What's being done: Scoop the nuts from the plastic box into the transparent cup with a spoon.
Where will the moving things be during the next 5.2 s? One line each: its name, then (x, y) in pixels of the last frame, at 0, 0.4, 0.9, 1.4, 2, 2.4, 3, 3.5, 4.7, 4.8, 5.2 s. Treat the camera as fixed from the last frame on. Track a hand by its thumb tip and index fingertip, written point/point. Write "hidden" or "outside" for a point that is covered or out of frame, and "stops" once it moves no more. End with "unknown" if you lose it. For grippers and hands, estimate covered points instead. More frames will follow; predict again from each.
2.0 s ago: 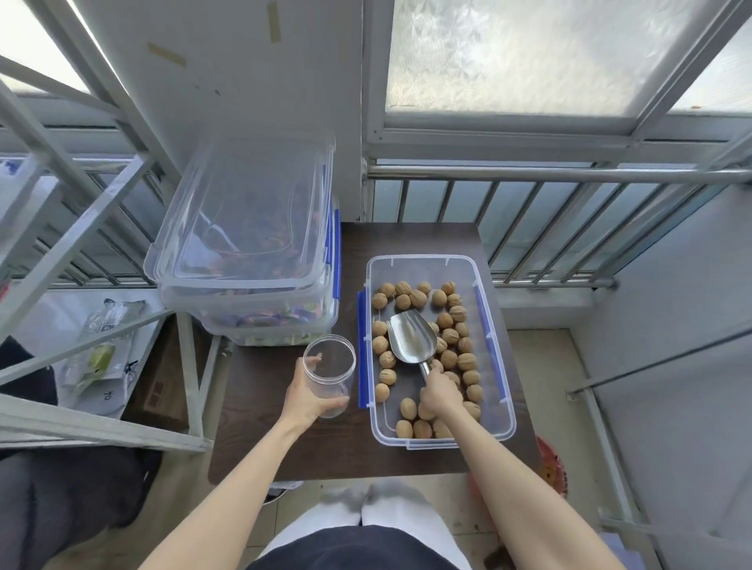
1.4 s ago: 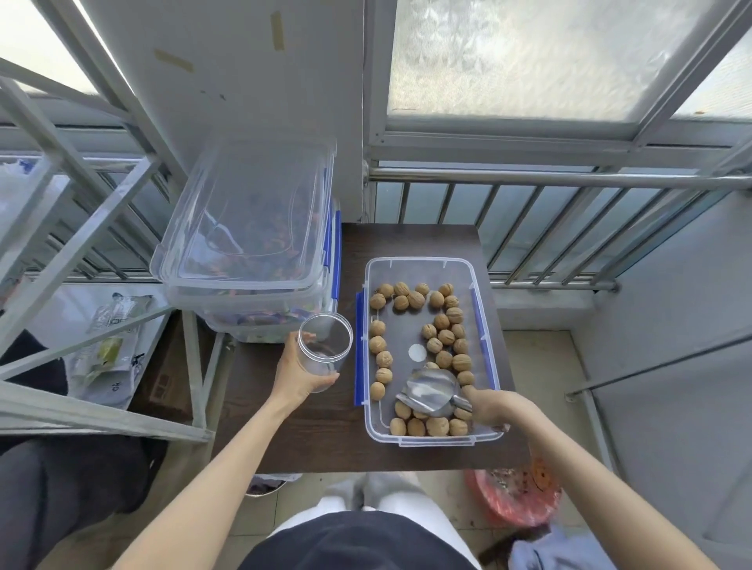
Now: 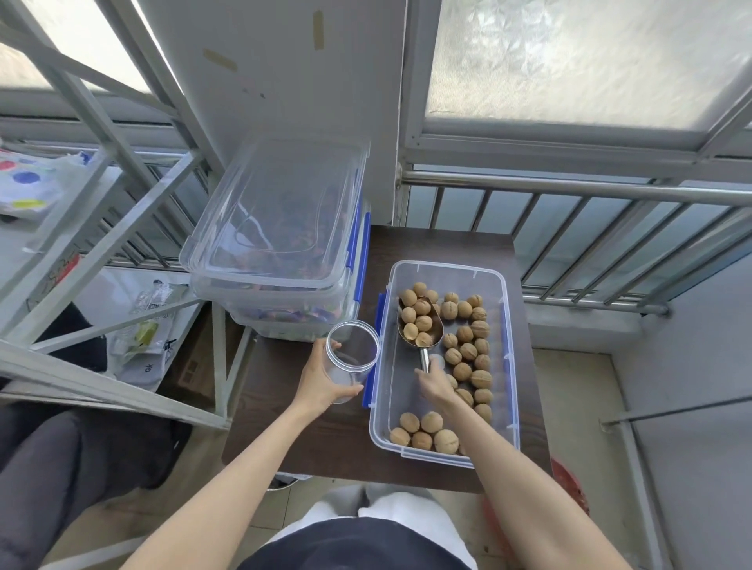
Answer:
transparent plastic cup: (350, 356) (360, 347) (364, 350) (363, 347) (365, 349) (366, 347) (366, 343) (367, 341) (370, 346) (370, 348) (365, 350)
metal scoop: (421, 329) (448, 336) (417, 357) (416, 344) (445, 403) (457, 426) (445, 346) (433, 316) (420, 356) (417, 352) (443, 348)
bunch of walnuts: (417, 317) (442, 329) (407, 356) (381, 355) (354, 354) (356, 352) (357, 348) (360, 345) hidden hidden (362, 352)
left hand: (362, 387)/(341, 347) (367, 379)/(347, 339) (370, 381)/(358, 332) (371, 380)/(359, 332) (368, 382)/(354, 338) (370, 382)/(355, 338) (370, 376)/(358, 330) (375, 372)/(361, 321) (379, 377)/(361, 329) (378, 377)/(359, 329) (372, 384)/(353, 343)
right hand: (417, 370)/(429, 360) (471, 387)/(474, 387) (476, 389)/(482, 389) (488, 343)/(490, 349) (469, 438)/(476, 441) (488, 455)/(489, 462) (445, 384)/(450, 384) (435, 351)/(444, 352) (476, 387)/(488, 387) (477, 369)/(487, 371) (512, 364)/(532, 367)

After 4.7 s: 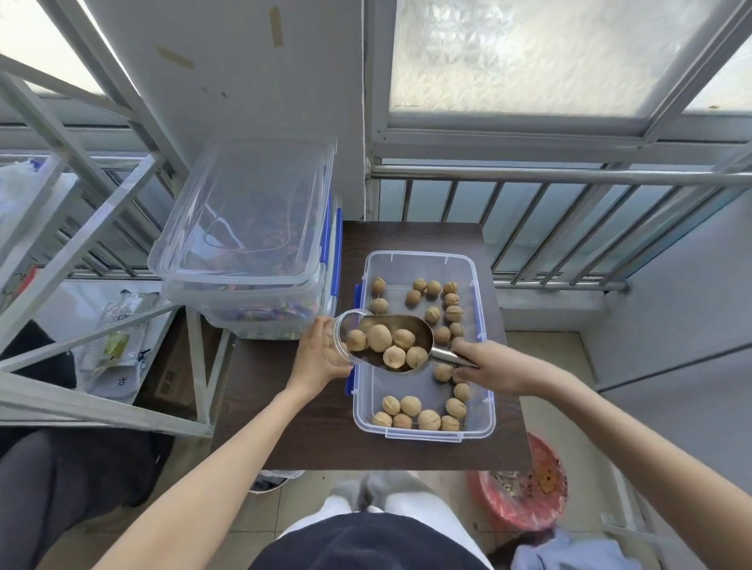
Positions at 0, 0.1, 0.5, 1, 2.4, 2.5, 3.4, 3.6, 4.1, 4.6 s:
transparent plastic cup: (350, 338) (350, 341) (345, 343) (344, 343) (343, 337) (344, 339) (334, 343) (339, 339) (346, 336) (344, 337)
metal scoop: (397, 343) (394, 339) (418, 332) (398, 337) (416, 321) (410, 339) (431, 342) (421, 350) (441, 361) (418, 303)
left hand: (361, 368)/(339, 322) (360, 367)/(337, 323) (354, 375)/(333, 336) (353, 375)/(331, 337) (353, 371)/(331, 331) (352, 372)/(333, 331) (347, 373)/(323, 335) (350, 369)/(326, 326) (354, 365)/(334, 322) (356, 363)/(337, 320)
right hand: (452, 367)/(463, 366) (452, 350)/(461, 352) (483, 342)/(501, 343) (421, 363)/(420, 371) (451, 368)/(461, 364) (458, 376)/(467, 372) (472, 374)/(479, 378) (439, 380)/(438, 385) (453, 386)/(454, 389) (426, 336)/(430, 339)

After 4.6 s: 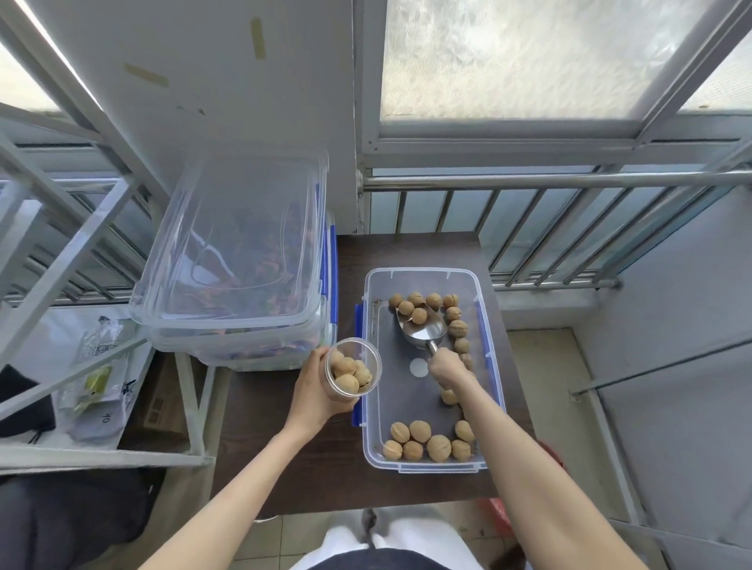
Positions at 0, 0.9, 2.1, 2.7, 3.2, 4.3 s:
metal scoop: (422, 324) (400, 312) (414, 367) (422, 365) (432, 355) (432, 344)
bunch of walnuts: (350, 373) (349, 373) (346, 368) (347, 360) (341, 357) (359, 367)
left hand: (364, 399)/(341, 354) (364, 403)/(338, 352) (365, 394)/(334, 353) (365, 388)/(331, 352) (367, 382)/(330, 352) (376, 391)/(342, 348)
right hand: (433, 360)/(437, 361) (411, 357)/(420, 360) (474, 381)/(492, 377) (487, 376)/(497, 371) (500, 368)/(523, 371) (503, 344)/(511, 337)

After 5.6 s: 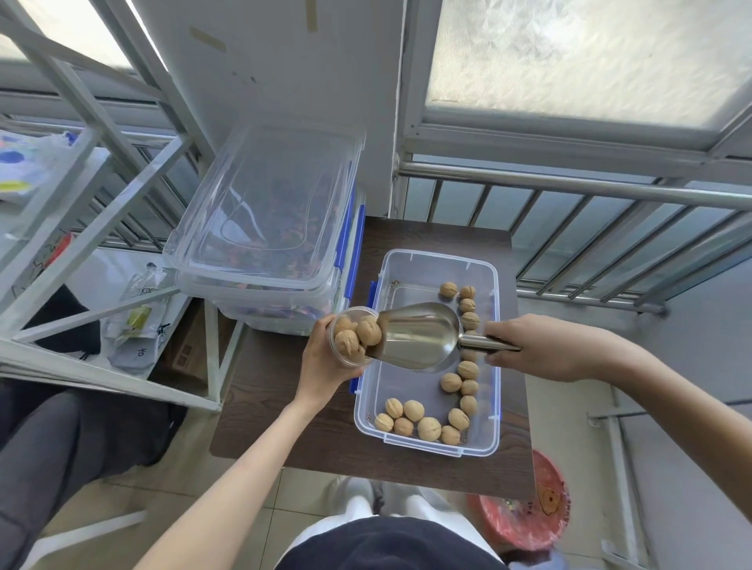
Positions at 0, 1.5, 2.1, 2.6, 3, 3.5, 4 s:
metal scoop: (419, 336) (440, 340) (442, 306) (444, 298) (443, 338) (423, 337) (432, 333)
right hand: (485, 359)/(504, 359) (453, 371)/(452, 379) (430, 338)/(440, 343) (447, 346)/(456, 358) (488, 387)/(502, 392) (485, 360)/(501, 358) (500, 342)/(517, 340)

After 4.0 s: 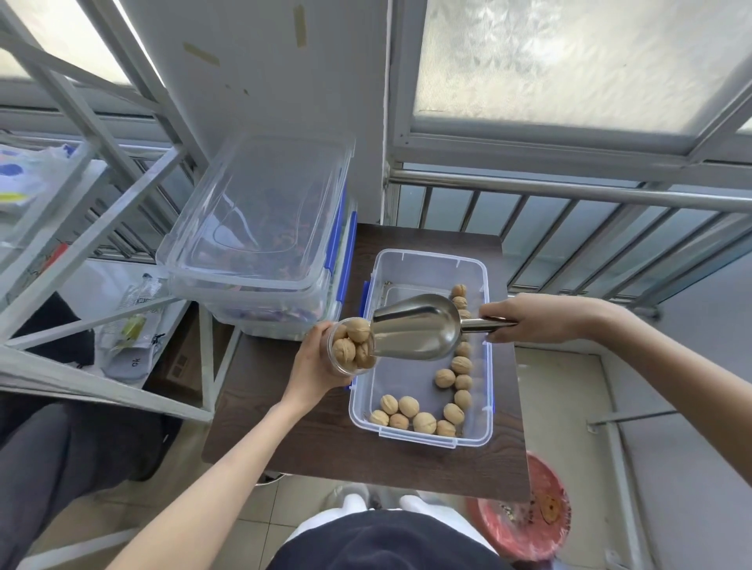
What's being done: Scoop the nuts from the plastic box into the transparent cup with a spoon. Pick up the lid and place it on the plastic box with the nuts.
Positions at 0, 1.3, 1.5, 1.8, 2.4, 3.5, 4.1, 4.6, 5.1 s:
transparent plastic cup: (350, 349) (321, 342) (313, 351) (310, 352) stops
clear plastic box lid: (261, 214) (261, 214) (261, 214) (261, 214) (261, 214) (262, 212) (330, 163) (426, 214) (433, 310)
bunch of walnuts: (353, 343) (320, 332) (312, 342) (309, 343) (307, 348) stops
left hand: (361, 372)/(340, 328) (349, 366)/(315, 334) (338, 375)/(305, 346) (339, 373)/(306, 349) (324, 393)/(291, 364) (171, 234)/(163, 235) (269, 231)/(265, 249) (466, 325)/(468, 331) (378, 318)/(378, 344)
right hand: (486, 337)/(502, 334) (411, 356)/(424, 354) (412, 359)/(427, 348) (414, 371)/(433, 350) (406, 354)/(423, 355) (324, 240)/(335, 240) (377, 99)/(377, 135) (490, 228)/(473, 262) (499, 291)/(488, 314)

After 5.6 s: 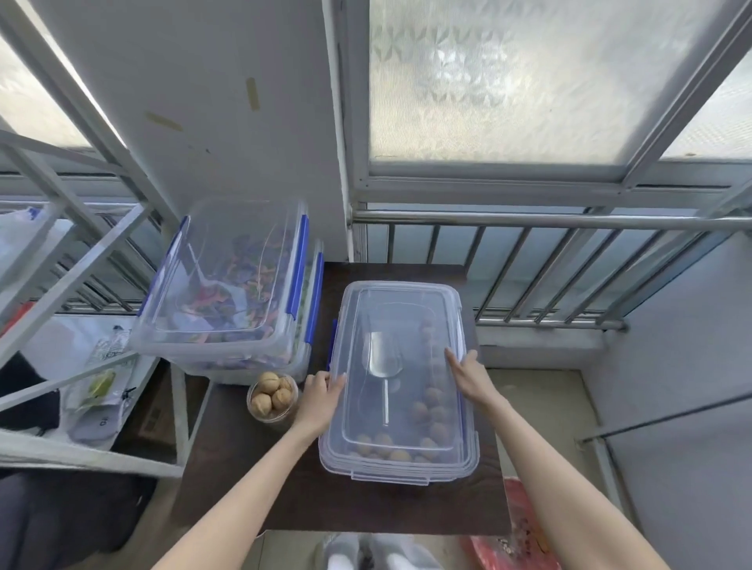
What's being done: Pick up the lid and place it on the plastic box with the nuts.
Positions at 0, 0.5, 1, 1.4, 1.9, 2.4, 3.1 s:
left hand: (343, 373)/(334, 379) (336, 379)/(324, 387) (334, 382)/(322, 389) (335, 388)/(325, 394) (340, 392)/(323, 393) (357, 370)/(331, 368) (352, 369)/(333, 375)
right hand: (446, 348)/(465, 362) (441, 353)/(456, 366) (442, 353)/(454, 368) (442, 357)/(453, 371) (443, 358)/(458, 373) (446, 360)/(470, 372) (452, 361)/(469, 366)

